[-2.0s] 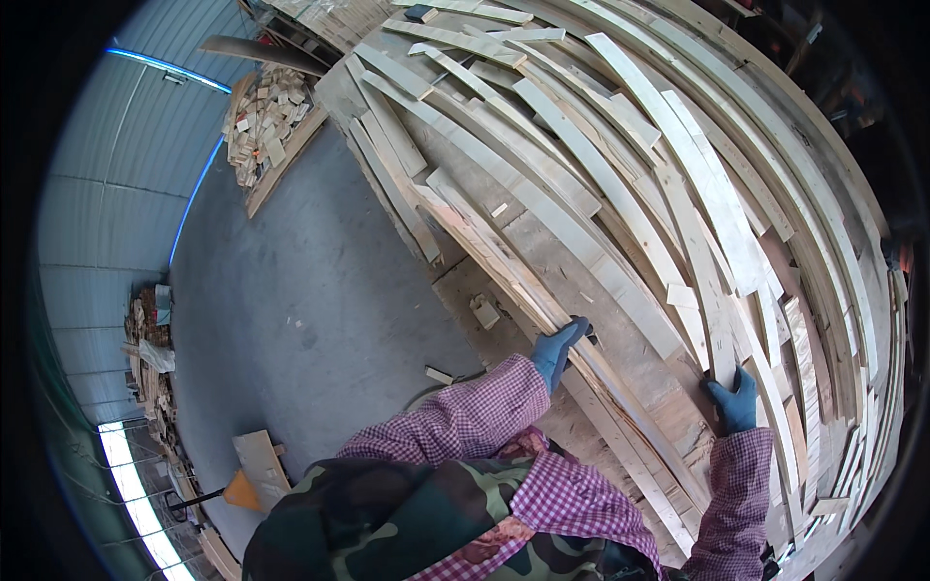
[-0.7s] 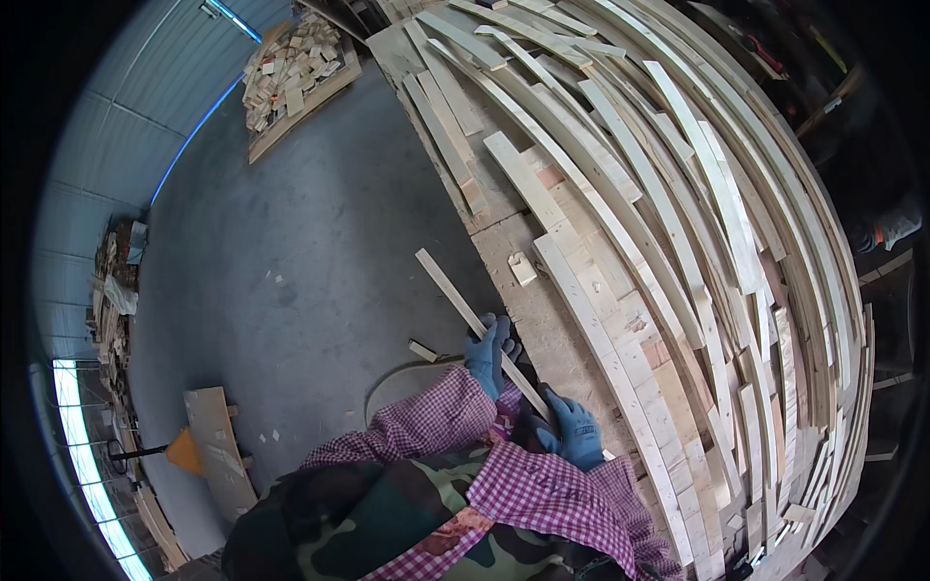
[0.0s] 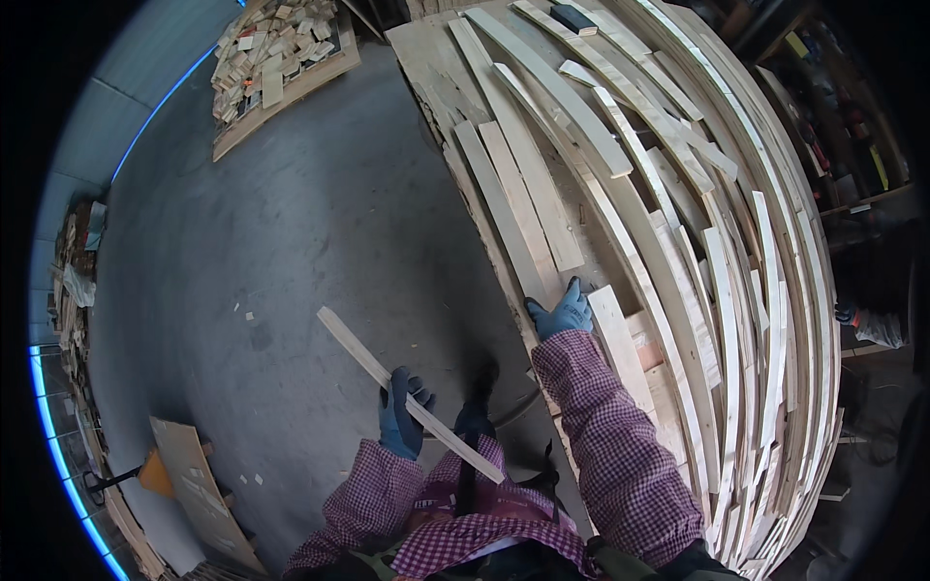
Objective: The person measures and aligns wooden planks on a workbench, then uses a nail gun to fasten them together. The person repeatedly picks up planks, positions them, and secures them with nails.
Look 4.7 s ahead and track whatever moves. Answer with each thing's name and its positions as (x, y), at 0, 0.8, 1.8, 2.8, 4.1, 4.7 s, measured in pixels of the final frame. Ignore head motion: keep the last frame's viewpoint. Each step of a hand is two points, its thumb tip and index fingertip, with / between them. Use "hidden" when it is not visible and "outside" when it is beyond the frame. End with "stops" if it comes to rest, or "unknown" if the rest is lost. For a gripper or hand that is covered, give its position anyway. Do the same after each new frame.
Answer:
thin wooden strip: (407, 401) (562, 372) (631, 580) (648, 532) (673, 568) (654, 565)
short pale wooden slat: (503, 211) (582, 372) outside (647, 530) (676, 564) (651, 557)
short greyish wooden slat: (532, 195) (602, 383) outside (699, 574) (693, 509) (693, 509)
left hand: (403, 373)/(407, 375) (577, 341)/(581, 340) outside/(650, 576) (677, 516)/(662, 501) (692, 544)/(691, 530) (682, 526)/(676, 524)
right hand: (531, 305)/(580, 283) (567, 501)/(582, 486) outside outside outside (669, 571)/(686, 559)

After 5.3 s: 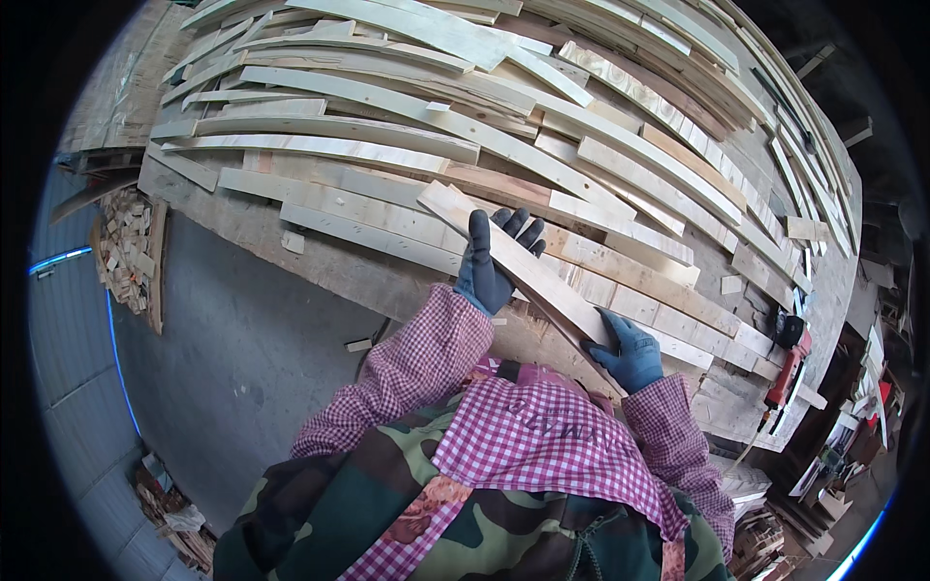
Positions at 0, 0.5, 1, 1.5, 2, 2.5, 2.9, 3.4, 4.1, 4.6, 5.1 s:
thin wooden strip: (523, 290) (527, 286) (526, 304) (519, 301) (530, 273) (516, 260) (520, 285) (533, 337) (550, 348) (553, 354) (557, 356)
short pale wooden slat: (526, 276) (540, 277) (535, 297) (528, 293) (533, 260) (523, 253) (529, 277) (535, 331) (549, 341) (550, 347) (554, 349)
light wooden plank: (661, 189) (661, 189) (647, 201) (647, 188) (541, 231) (530, 237) (537, 262) (537, 321) (548, 332) stops
left hand: (469, 214)/(507, 214) (438, 201)/(454, 216) (466, 219)/(471, 233) (468, 219)/(477, 229) (477, 208)/(501, 200) (509, 210)/(512, 193) (530, 235)/(524, 228) (482, 276)/(480, 265) (509, 355)/(521, 318) (501, 337)/(513, 309) (495, 336)/(513, 312)
right hand: (584, 349)/(599, 309) (676, 235)/(683, 226) (648, 238)/(679, 233) (734, 206)/(732, 207) (631, 294)/(635, 275) (613, 308)/(610, 308) (554, 344)/(579, 278) (567, 370)/(571, 331) (554, 364)/(566, 327) (573, 372)/(586, 338) (576, 372)/(587, 342)

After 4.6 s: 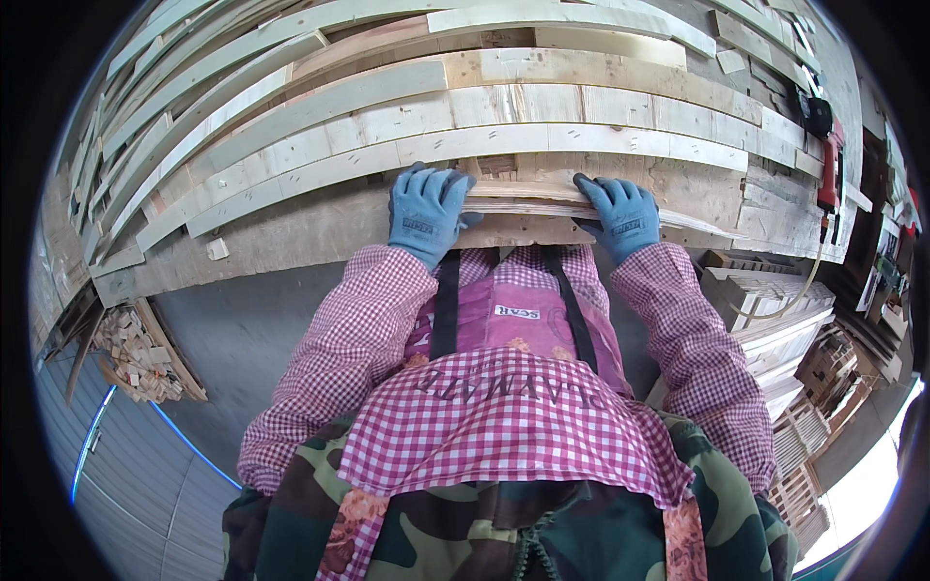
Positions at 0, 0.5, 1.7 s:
thin wooden strip: (545, 211) (552, 212) (691, 253)
short pale wooden slat: (538, 203) (545, 204) (699, 236)
light wooden plank: (530, 190) (535, 193) (707, 213)
left hand: (472, 218)/(467, 178) (464, 219)/(469, 181) (720, 198)/(691, 156)
right hand: (582, 225)/(579, 176) (586, 223)/(584, 180) (748, 295)/(703, 217)

